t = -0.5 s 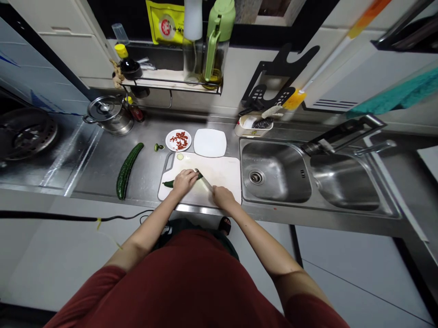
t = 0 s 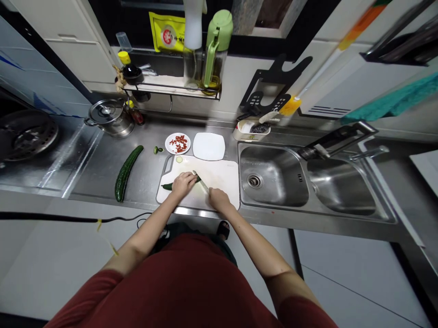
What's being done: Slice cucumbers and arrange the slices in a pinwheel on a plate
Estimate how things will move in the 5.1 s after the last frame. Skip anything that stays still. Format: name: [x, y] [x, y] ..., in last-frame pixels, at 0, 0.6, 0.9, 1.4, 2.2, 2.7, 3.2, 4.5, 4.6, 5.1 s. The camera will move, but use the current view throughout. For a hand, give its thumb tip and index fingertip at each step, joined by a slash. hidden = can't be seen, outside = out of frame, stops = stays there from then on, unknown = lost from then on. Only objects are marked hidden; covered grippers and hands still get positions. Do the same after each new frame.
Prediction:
kitchen knife: [203, 184] [205, 187] [202, 184] [205, 189] [201, 181] [206, 190] [204, 185] [208, 192] stops
right hand: [212, 194]/[210, 194] [213, 197]/[211, 197] [211, 193]/[208, 192] [213, 199]/[211, 198] [209, 191]/[207, 191] [215, 202]/[214, 201] [212, 195]/[210, 195] [217, 205]/[216, 204] stops

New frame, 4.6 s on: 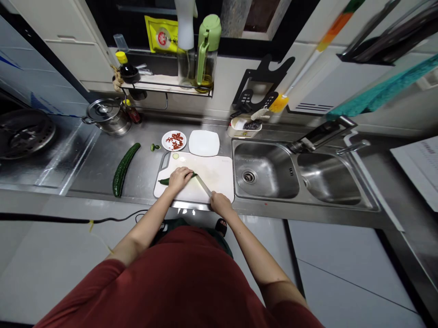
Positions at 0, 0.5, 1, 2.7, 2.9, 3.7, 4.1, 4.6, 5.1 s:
kitchen knife: [204, 186] [206, 187] [206, 180] [216, 179] [216, 180] [216, 180] [215, 179] [214, 179] [213, 173]
thin cucumber slice: hidden hidden [196, 167] hidden [179, 159] stops
right hand: [214, 198]/[212, 198] [214, 197]/[214, 197] [212, 191]/[213, 182] [222, 193]/[222, 183] [223, 193]/[223, 183] [223, 193]/[223, 184] [223, 193]/[222, 184] [221, 191]/[221, 184] [217, 186]/[217, 183]

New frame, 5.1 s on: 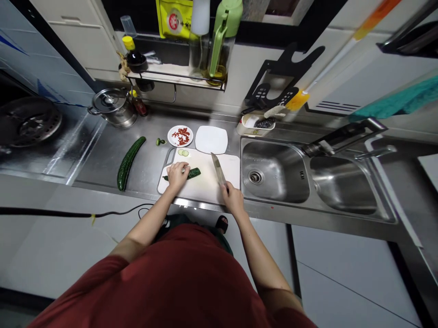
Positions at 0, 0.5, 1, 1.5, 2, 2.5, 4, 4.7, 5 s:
kitchen knife: [220, 172] [209, 174] [209, 177] [208, 178] [207, 178] [210, 183] [206, 180] [203, 175] [203, 175]
left hand: [188, 167]/[188, 166] [196, 170]/[196, 169] [197, 172]/[197, 171] stops
right hand: [223, 186]/[223, 183] [215, 184]/[216, 184] [215, 186]/[215, 186] [214, 187]/[214, 188] [213, 187]/[213, 188] [216, 193]/[216, 193] [213, 190]/[212, 190] [211, 185]/[210, 185] [210, 185]/[209, 186]

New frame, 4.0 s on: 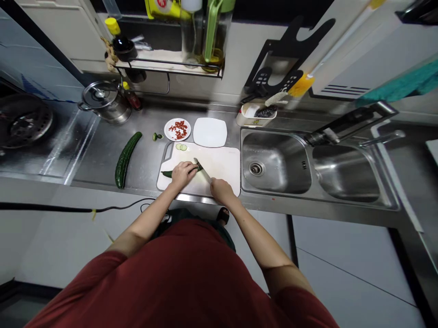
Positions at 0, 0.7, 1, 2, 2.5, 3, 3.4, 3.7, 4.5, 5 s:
kitchen knife: [205, 174] [202, 169] [202, 170] [201, 169] [198, 166] [203, 173] [202, 170] [199, 167] [204, 174] [198, 166]
right hand: [213, 184]/[212, 184] [210, 179]/[209, 179] [210, 180]/[209, 180] [209, 179]/[208, 179] [207, 175]/[205, 175] [212, 182]/[210, 182] [210, 180]/[208, 180] [207, 177]/[206, 178] [211, 183]/[210, 183] [207, 176]/[205, 176]

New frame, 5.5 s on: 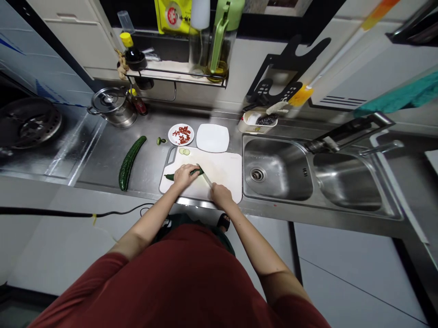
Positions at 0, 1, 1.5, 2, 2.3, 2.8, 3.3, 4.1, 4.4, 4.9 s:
kitchen knife: [207, 179] [205, 177] [208, 180] [210, 183] [211, 183] [216, 180] [216, 177] [218, 177] stops
thin cucumber slice: hidden hidden hidden hidden hidden [210, 172] [207, 168] [197, 160] [190, 154] [190, 153]
left hand: [199, 172]/[200, 169] [199, 172]/[200, 169] [199, 172]/[200, 168] [199, 172]/[200, 168] [200, 172]/[199, 168] [199, 172]/[198, 168] [202, 169]/[201, 161] [195, 161]/[194, 159] [187, 156]/[186, 152] [186, 154]/[187, 151]
right hand: [214, 189]/[213, 189] [212, 186]/[211, 186] [215, 192]/[214, 191] [217, 194]/[216, 194] [217, 194]/[217, 194] [223, 189]/[223, 187] [222, 187]/[224, 176] [228, 189]/[230, 179] stops

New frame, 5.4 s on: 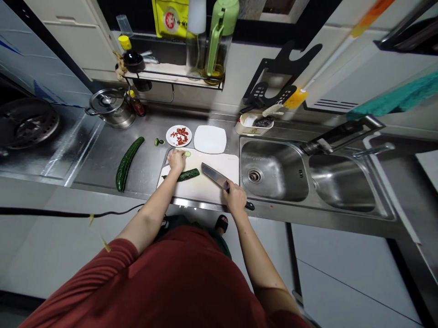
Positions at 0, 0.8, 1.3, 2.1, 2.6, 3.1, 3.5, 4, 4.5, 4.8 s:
kitchen knife: [218, 179] [216, 175] [212, 167] [205, 175] [204, 176] [206, 181] [207, 183] [200, 174] [205, 181] [202, 176]
left hand: [184, 156]/[185, 153] [183, 157]/[183, 153] [189, 167]/[189, 165] [196, 175]/[197, 172] [196, 176]/[198, 173] stops
right hand: [226, 189]/[227, 181] [223, 184]/[225, 178] [218, 179]/[218, 178] [211, 185]/[212, 184] [211, 186]/[211, 186] [213, 192]/[212, 191] [214, 193]/[212, 193] [208, 184]/[207, 184] [212, 192]/[210, 192] [209, 188]/[207, 188]

